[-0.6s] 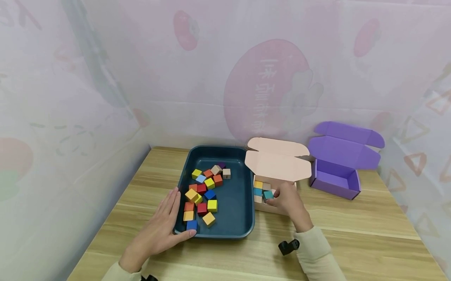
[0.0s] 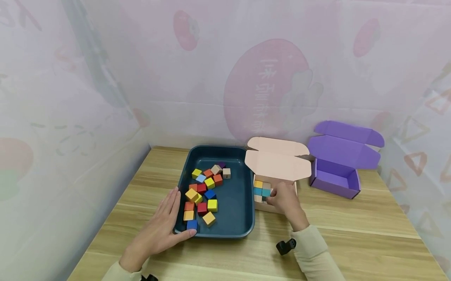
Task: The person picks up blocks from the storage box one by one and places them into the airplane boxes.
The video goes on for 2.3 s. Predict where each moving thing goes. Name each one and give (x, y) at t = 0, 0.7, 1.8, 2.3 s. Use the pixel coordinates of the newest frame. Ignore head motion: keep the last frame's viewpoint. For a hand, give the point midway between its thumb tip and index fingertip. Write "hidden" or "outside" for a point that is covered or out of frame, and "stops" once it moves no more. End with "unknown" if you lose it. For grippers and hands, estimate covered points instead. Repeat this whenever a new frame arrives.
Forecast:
right hand: (263, 201) (250, 185) (210, 204) (209, 207)

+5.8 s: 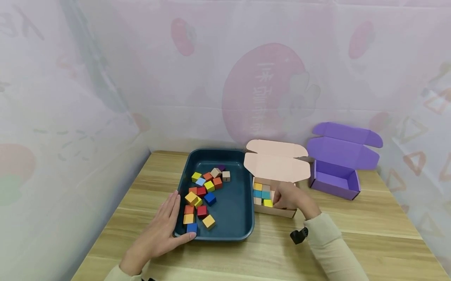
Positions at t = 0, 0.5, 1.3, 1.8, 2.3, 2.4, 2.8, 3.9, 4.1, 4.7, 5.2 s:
light orange block: (209, 222) (209, 222) (209, 222) (209, 222) (209, 222) (209, 222) (208, 222) (222, 212) (228, 209) (259, 195) (276, 190)
right hand: (268, 206) (265, 206) (247, 193) (218, 209) (207, 220) (206, 221) (203, 222) (216, 213) (223, 210) (254, 198) (270, 191)

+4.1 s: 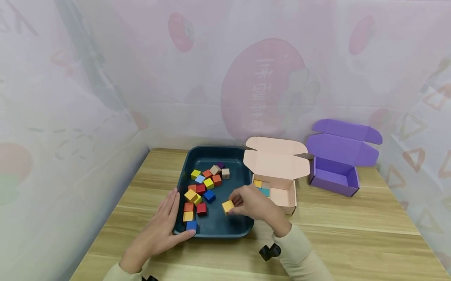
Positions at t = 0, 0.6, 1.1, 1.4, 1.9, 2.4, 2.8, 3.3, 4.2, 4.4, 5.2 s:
light orange block: (228, 207) (258, 193) (276, 187) (277, 187) (274, 188) (274, 188) (274, 187) (273, 187) hidden hidden (274, 188)
right hand: (222, 208) (254, 195) (270, 188) (271, 188) (266, 190) (268, 192) (268, 192) (270, 190) (234, 175) (223, 175) (205, 191)

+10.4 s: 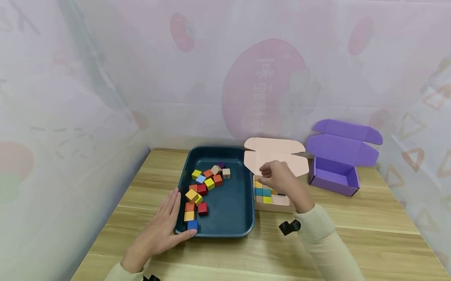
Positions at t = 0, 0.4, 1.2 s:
right hand: (252, 175) (221, 178) (189, 191)

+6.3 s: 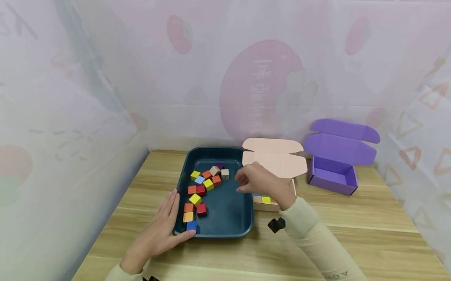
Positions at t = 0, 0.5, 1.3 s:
right hand: (230, 187) (203, 200) (197, 209)

